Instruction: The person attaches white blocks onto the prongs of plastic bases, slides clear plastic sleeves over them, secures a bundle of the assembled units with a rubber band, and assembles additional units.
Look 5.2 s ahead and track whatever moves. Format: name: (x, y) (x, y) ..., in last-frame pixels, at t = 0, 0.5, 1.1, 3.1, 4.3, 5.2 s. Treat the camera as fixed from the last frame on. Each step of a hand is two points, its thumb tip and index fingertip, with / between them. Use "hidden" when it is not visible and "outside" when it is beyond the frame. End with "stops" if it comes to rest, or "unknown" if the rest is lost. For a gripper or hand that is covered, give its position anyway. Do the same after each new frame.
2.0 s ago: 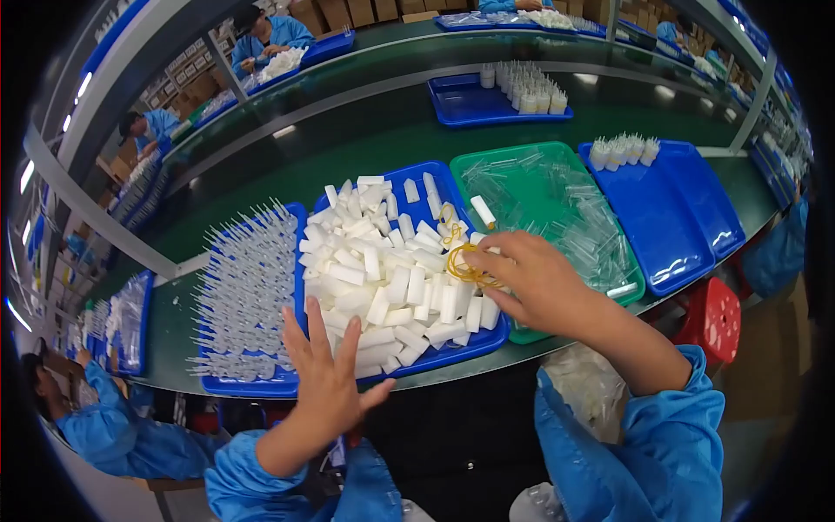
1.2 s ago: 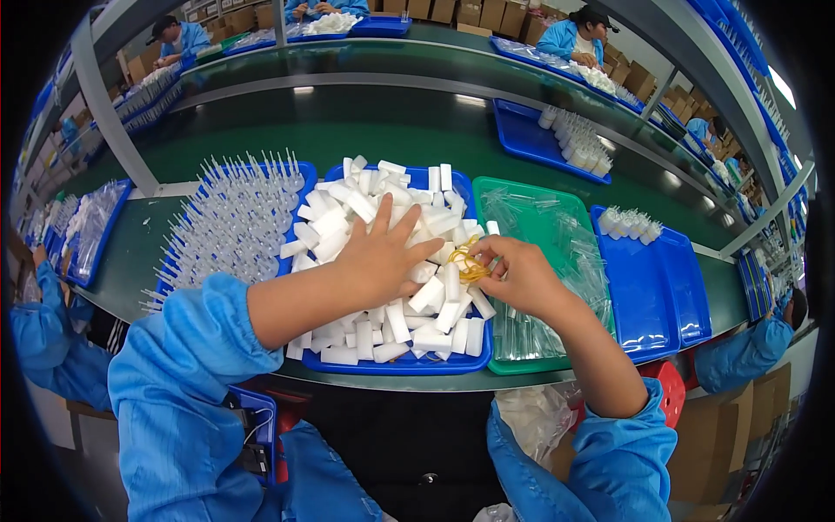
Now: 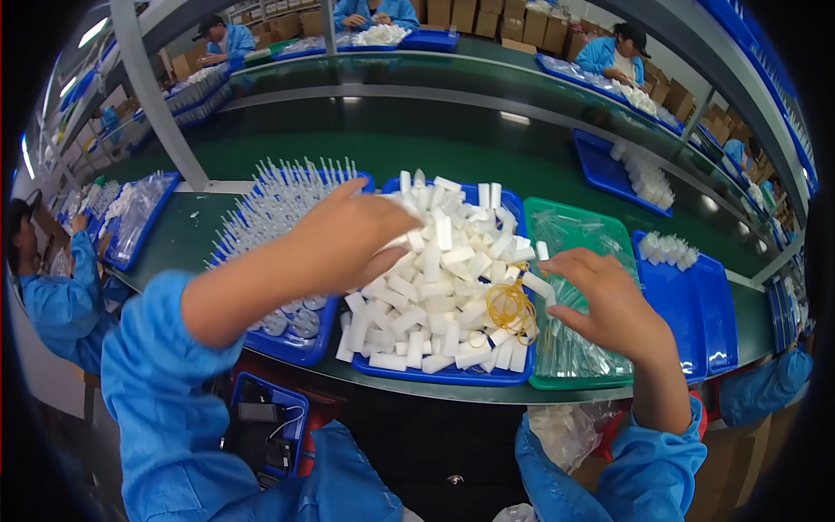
pronged plastic base: hidden hidden hidden (454, 421) (455, 411) (446, 396)
white block: hidden hidden hidden (519, 360) (511, 368) (483, 382)
left hand: (395, 255)/(414, 228) (451, 172)/(425, 176) (480, 206)/(466, 200) (443, 433)/(445, 423) (445, 419)/(438, 399) (443, 402)/(431, 379)
right hand: (558, 316)/(546, 268) (595, 501)/(602, 493) outside/(594, 499) (519, 365)/(516, 330) (524, 367)/(525, 346) (504, 380)/(501, 362)

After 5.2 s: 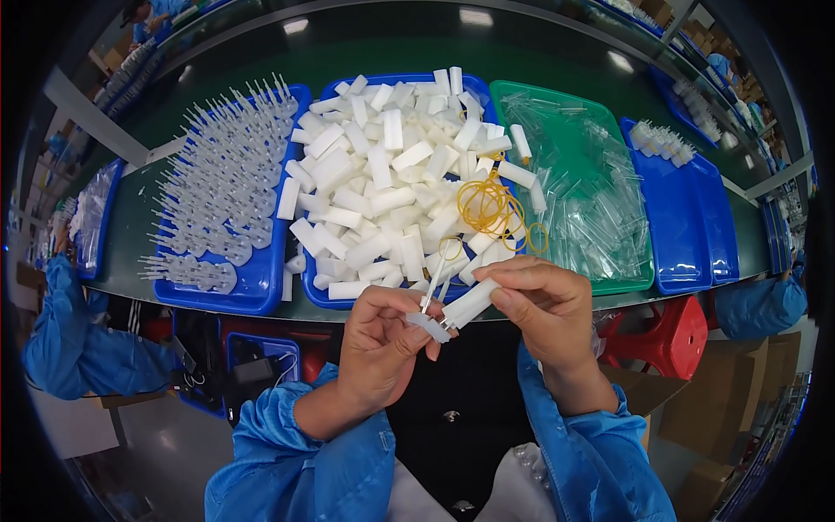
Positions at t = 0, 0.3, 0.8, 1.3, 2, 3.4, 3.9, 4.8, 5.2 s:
pronged plastic base: (428, 324) (427, 333) (328, 366) (289, 381) (431, 373) (453, 362) (445, 355) (352, 380) (262, 376)
white block: (470, 303) (458, 316) (354, 336) (318, 354) (461, 357) (478, 345) (472, 342) (396, 361) (302, 356)
white block: hidden hidden hidden hidden (506, 269) (497, 286) (472, 320) (370, 349) (268, 339)
left hand: (424, 332)/(407, 304) (423, 342)/(408, 317) (322, 377)/(289, 358) (285, 398)/(251, 368) (421, 385)/(428, 377) (442, 371)/(457, 368) (441, 364)/(452, 355) (349, 385)/(328, 366) (253, 382)/(230, 350)
right hand: (495, 297)/(489, 275) (486, 311)/(477, 290) (469, 318)/(463, 283) (426, 318)/(404, 294) (510, 279)/(505, 229) (511, 285)/(512, 260) (492, 314)/(484, 291) (447, 328)/(434, 286) (399, 320)/(375, 301)

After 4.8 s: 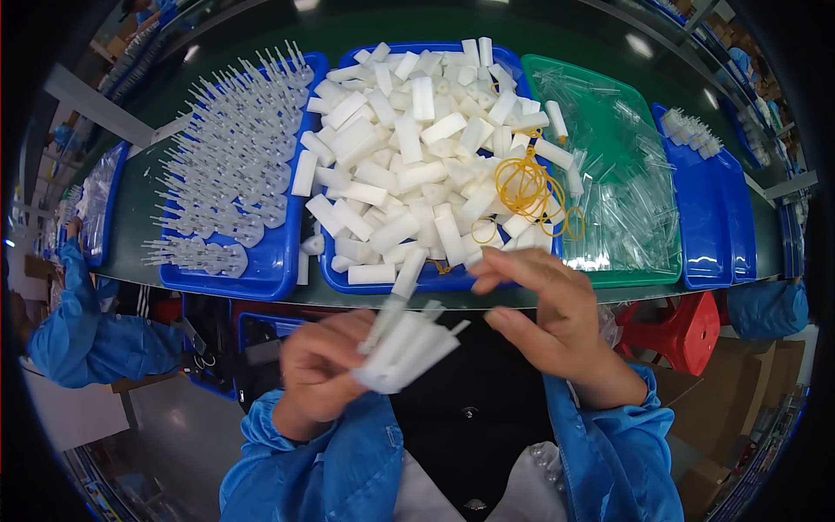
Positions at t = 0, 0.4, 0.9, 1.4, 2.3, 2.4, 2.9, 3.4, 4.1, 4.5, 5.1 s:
pronged plastic base: (377, 376) (277, 372) (404, 378) (440, 367) (442, 383) (451, 380) (464, 362) (465, 347) (429, 360) (376, 381) (411, 362)
white block: (425, 355) (321, 348) (441, 361) (472, 349) (480, 387) (488, 379) (495, 354) (497, 342) hidden hidden hidden
white block: (398, 342) (283, 331) hidden hidden hidden hidden hidden hidden hidden hidden hidden
white block: hidden hidden (481, 279) (525, 269) (511, 337) (502, 348) (498, 328) (491, 318) (458, 347) (413, 363) (445, 348)
left hand: (373, 381)/(351, 360) (268, 378)/(241, 343) (396, 388)/(398, 368) (430, 373)/(437, 359) (431, 387)/(443, 382) (440, 384)/(453, 378) (450, 366)/(468, 361) (443, 352)/(468, 349) (427, 368)/(432, 346) (370, 390)/(375, 369) (408, 379)/(419, 358)
right hand: (482, 319)/(471, 274) (426, 307)/(400, 286) (456, 300)/(471, 265) (511, 291)/(543, 282) (540, 342)/(541, 341) (533, 339)/(535, 340) (512, 328)/(524, 316) (515, 314)/(511, 298) (480, 349)/(472, 327) (422, 256)/(394, 226) (487, 250)/(510, 224)

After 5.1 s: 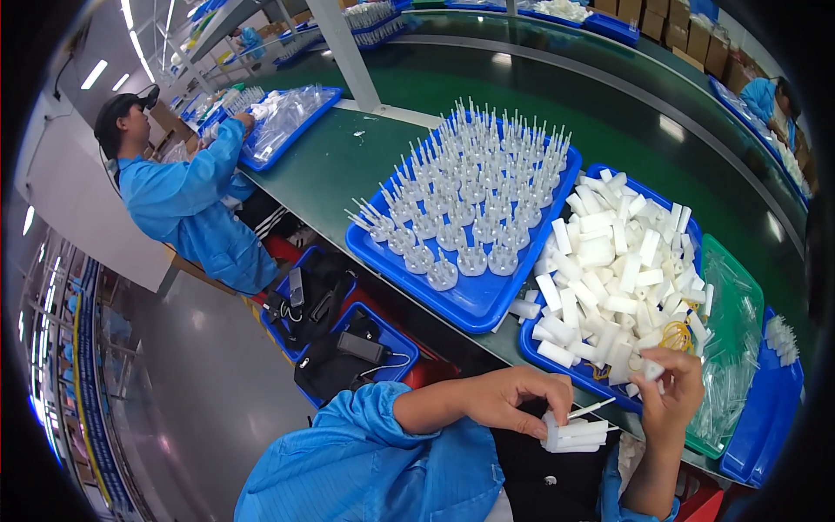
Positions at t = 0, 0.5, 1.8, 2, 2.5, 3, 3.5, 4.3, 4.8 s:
pronged plastic base: (551, 431) (570, 448) (579, 437) (580, 431) (575, 433) (568, 437) (549, 435) (571, 436) (573, 438)
white block: (582, 431) (601, 452) hidden hidden hidden hidden hidden hidden hidden
white block: (650, 369) (690, 391) (639, 413) (629, 417) (616, 427) (601, 431) (576, 422) (593, 432) (597, 431)
white block: hidden hidden hidden hidden hidden hidden hidden (631, 393) (650, 381)
left hand: (541, 442)/(558, 430) (561, 461)/(576, 449) (561, 450)/(587, 452) (562, 445)/(587, 448) (560, 443)/(584, 448) (560, 438)/(572, 427) (543, 437)/(551, 430) (555, 440)/(570, 446) (561, 442)/(573, 446)
right hand: (632, 376)/(656, 365) (691, 396)/(694, 386) (651, 413)/(658, 402) (645, 415)/(651, 399) (632, 426)/(635, 412) (617, 425)/(619, 410) (620, 339)/(628, 318) (642, 386)/(643, 370) (659, 380)/(667, 364)

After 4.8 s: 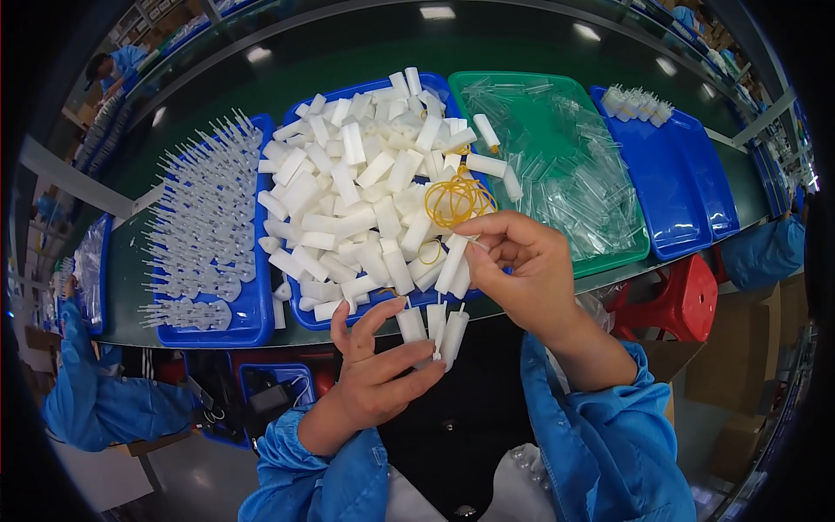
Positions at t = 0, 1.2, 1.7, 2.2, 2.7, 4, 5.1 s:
pronged plastic base: (432, 363) (439, 357) (451, 330) (486, 339) (485, 324) (443, 319) (440, 329)
white block: (451, 264) (464, 333) (489, 323) (511, 334) (505, 323) (467, 305) (467, 316)
clear plastic sleeve: hidden hidden hidden hidden hidden (569, 261) (542, 281)
left hand: (425, 374)/(436, 372) (435, 364)/(450, 362) (455, 350)/(466, 305) (502, 352)/(513, 315) (511, 330)/(509, 308) (475, 323)/(478, 296) (475, 332)/(475, 306)
right hand: (465, 254)/(457, 233) (483, 328)/(479, 307) (505, 331)/(508, 310) (525, 319)/(527, 315) (565, 280)/(583, 259) (555, 268)/(563, 230) (531, 286)/(529, 239)

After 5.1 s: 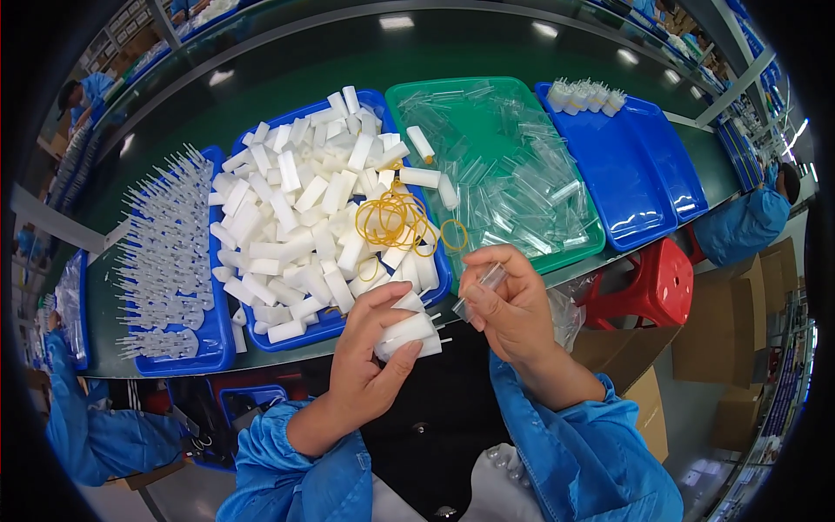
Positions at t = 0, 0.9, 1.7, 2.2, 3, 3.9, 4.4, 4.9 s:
pronged plastic base: (384, 345) (382, 347) (381, 346) (384, 349) (389, 353) (395, 366) (408, 357) (413, 361)
white block: (408, 330) (405, 334) (402, 334) (405, 340) (416, 352) (424, 356) (434, 348) (432, 353)
clear plastic sleeve: (480, 290) (452, 302) (448, 308) (445, 315) (455, 330) (433, 377) (446, 354) (440, 354)
left hand: (419, 344)/(415, 319) (419, 345)/(414, 320) (415, 337)/(410, 321) (418, 342)/(410, 327) (423, 353)/(417, 325) (430, 384)/(420, 345) (428, 364)/(418, 327) (438, 360)/(436, 335)
right hand: (468, 295)/(464, 248) (455, 310)/(458, 280) (448, 323)/(455, 296) (448, 323)/(452, 298) (454, 341)/(455, 320) (442, 385)/(446, 361) (442, 360)/(450, 329) (447, 361)/(448, 332)

